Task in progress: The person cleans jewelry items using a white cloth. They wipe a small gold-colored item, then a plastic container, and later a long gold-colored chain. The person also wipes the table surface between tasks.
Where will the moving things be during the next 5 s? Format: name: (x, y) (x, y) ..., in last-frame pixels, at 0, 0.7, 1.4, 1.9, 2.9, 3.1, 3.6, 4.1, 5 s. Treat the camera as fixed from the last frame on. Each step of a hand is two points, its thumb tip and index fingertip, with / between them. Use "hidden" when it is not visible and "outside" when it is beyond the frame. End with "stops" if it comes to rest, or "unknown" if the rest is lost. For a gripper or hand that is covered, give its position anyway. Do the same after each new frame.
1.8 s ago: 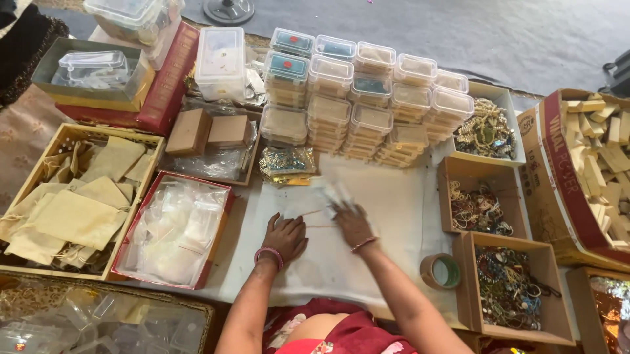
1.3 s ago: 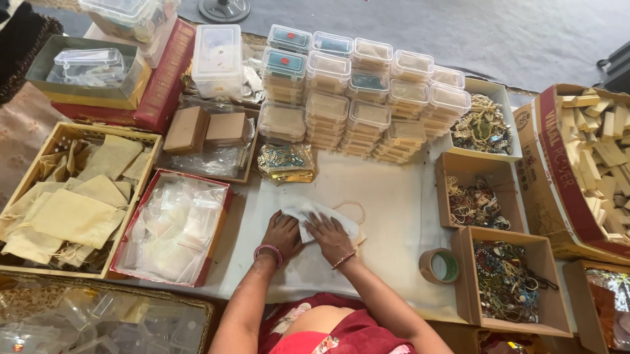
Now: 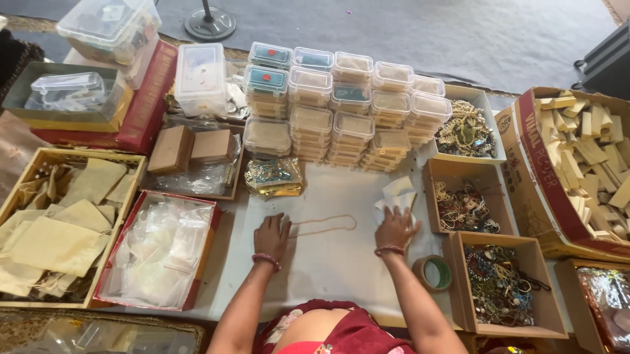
white cloth: (397, 200) (392, 222) stops
thin gold chain: (325, 225) (322, 228) (318, 231) (323, 234) (313, 230) (311, 232) (316, 244) (316, 238) (308, 261)
left hand: (288, 223)/(282, 216) (312, 208)/(318, 216) (311, 211)/(320, 211) (319, 221)/(321, 224) (316, 218)/(320, 210) (313, 224)/(316, 213) (315, 230)/(319, 228) (316, 225)/(315, 216) (236, 224)/(234, 219)
right hand: (390, 226)/(388, 210) (329, 221)/(337, 219) (324, 224)/(328, 225) (329, 217)/(333, 218) (321, 227)/(327, 217) (318, 228)/(324, 217) (320, 234)/(314, 220) (323, 225)/(321, 218) (329, 237)/(327, 229)

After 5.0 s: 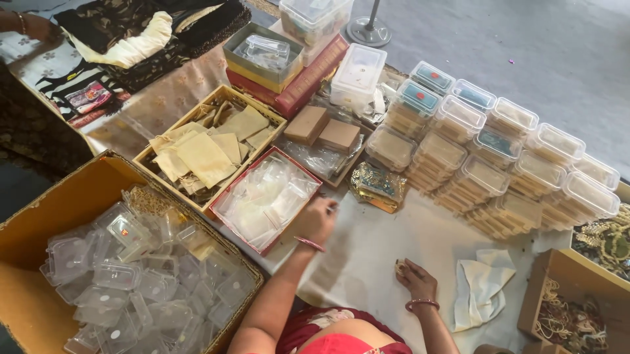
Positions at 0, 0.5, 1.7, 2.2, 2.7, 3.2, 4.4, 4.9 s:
small clear plastic bag: hidden hidden hidden (313, 169) (387, 242) (386, 247) (394, 250) (391, 250)
left hand: (336, 209)/(335, 204) (295, 185)/(298, 186) (306, 189)/(303, 183) (317, 174)/(315, 171) (383, 251)/(384, 245) (380, 246)/(388, 243) (387, 245)/(390, 234) (387, 246)/(390, 234)
right hand: (404, 267)/(405, 260) (404, 271)/(403, 262) (403, 270)/(402, 262) (402, 269)/(401, 260) (395, 258)/(389, 244) (396, 261)/(390, 247) stops

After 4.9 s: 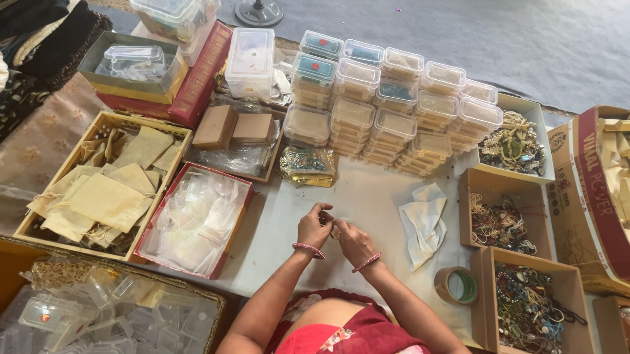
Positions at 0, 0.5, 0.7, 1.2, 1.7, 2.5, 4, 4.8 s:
thin gold chain: hidden hidden hidden hidden (343, 215) (338, 225) (358, 217) (357, 222)
small clear plastic bag: (336, 222) (338, 223) (340, 224) (336, 229) (338, 224) (338, 227) (357, 218) (357, 224)
left hand: (330, 220)/(330, 208) (331, 221)/(331, 209) (336, 224)/(339, 213) (337, 249)/(338, 225) (339, 232)/(337, 214) (346, 229)/(341, 216) (246, 206)/(235, 196) (155, 164)/(153, 166)
right hand: (342, 234)/(337, 223) (342, 235)/(339, 226) (343, 234)/(340, 225) (344, 239)/(337, 232) (350, 220)/(350, 214) (343, 225)/(340, 219) (346, 248)/(354, 220) (350, 251)/(356, 228)

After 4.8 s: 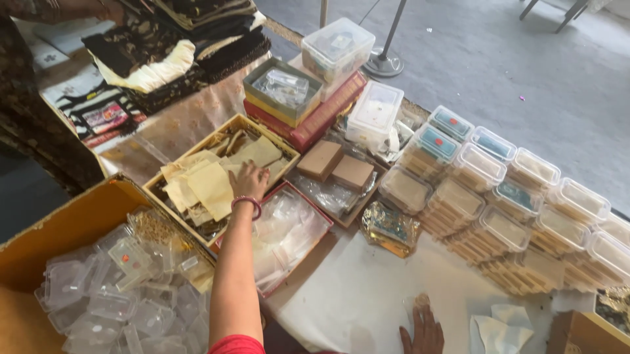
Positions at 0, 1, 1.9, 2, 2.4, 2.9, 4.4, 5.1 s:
thin gold chain: (422, 302) (423, 303) (426, 297) (426, 297) (428, 308) (427, 312) (409, 308) hidden
small clear plastic bag: (421, 303) (422, 305) (426, 298) (426, 298) (428, 309) (428, 313) (409, 308) hidden
small beige drawstring pouch: hidden (259, 154) (393, 273) (387, 275) (386, 275) (404, 284) (391, 288) (401, 299)
left hand: (268, 171)/(264, 171) (268, 169)/(267, 163) (390, 291)/(401, 286) (385, 302)/(391, 296) (389, 293)/(390, 292) (403, 295)/(403, 292) (395, 309)/(402, 300) (398, 302)/(395, 290)
right hand: (404, 327)/(419, 307) (404, 330)/(420, 311) (405, 322)/(412, 306) (407, 323)/(414, 310) (422, 319)/(425, 316) (452, 316)/(443, 309) (398, 302)/(407, 303) (403, 306)/(418, 303)

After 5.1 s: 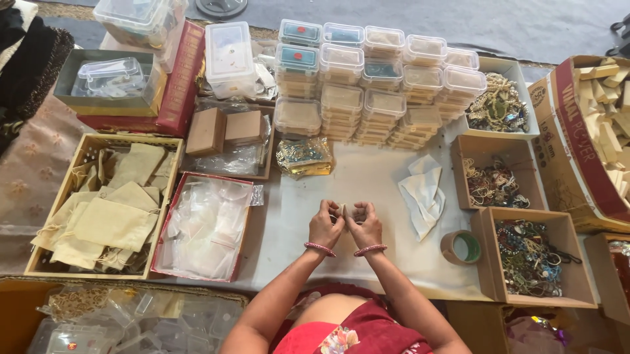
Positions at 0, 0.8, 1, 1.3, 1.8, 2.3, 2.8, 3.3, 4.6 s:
white cloth: (422, 196) (422, 196) (422, 196) (408, 180) (356, 211) (349, 202) (376, 210) (355, 203) (366, 211)
small beige drawstring pouch: (343, 211) (356, 213) (349, 212) (351, 212) (349, 212) (348, 212) (346, 213) hidden hidden
right hand: (347, 215)/(357, 206) (358, 222)/(361, 205) (395, 203)/(399, 184) (403, 197)/(399, 191) (361, 232)/(351, 231) (350, 226)/(338, 215) (365, 228)/(365, 220) (354, 236)/(340, 216) (352, 229)/(343, 217)

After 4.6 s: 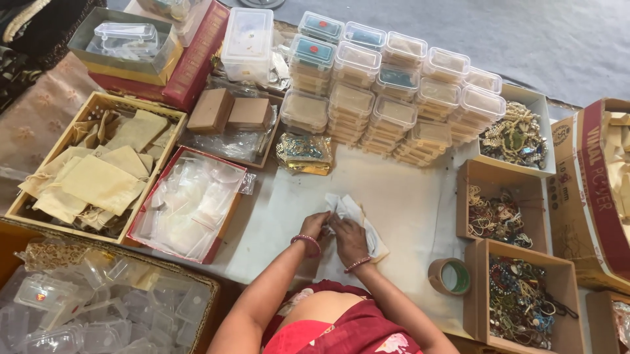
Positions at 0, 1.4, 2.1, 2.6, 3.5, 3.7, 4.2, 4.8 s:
white cloth: (354, 218) (360, 209) (358, 199) (365, 201) (357, 204) (343, 207) (387, 201) (383, 203)
left hand: (329, 214)/(333, 216) (327, 219)/(328, 221) (334, 222)/(329, 219) (332, 226)/(327, 218) (330, 227)/(329, 220) (326, 227)/(326, 222) (331, 228)/(328, 221) (203, 236)/(198, 232)
right hand: (338, 234)/(331, 221) (356, 224)/(347, 212) (363, 215)/(352, 202) (357, 216)/(351, 201) (357, 219)/(346, 210) (342, 228)/(331, 214) (388, 227)/(383, 209) (389, 220)/(389, 205)

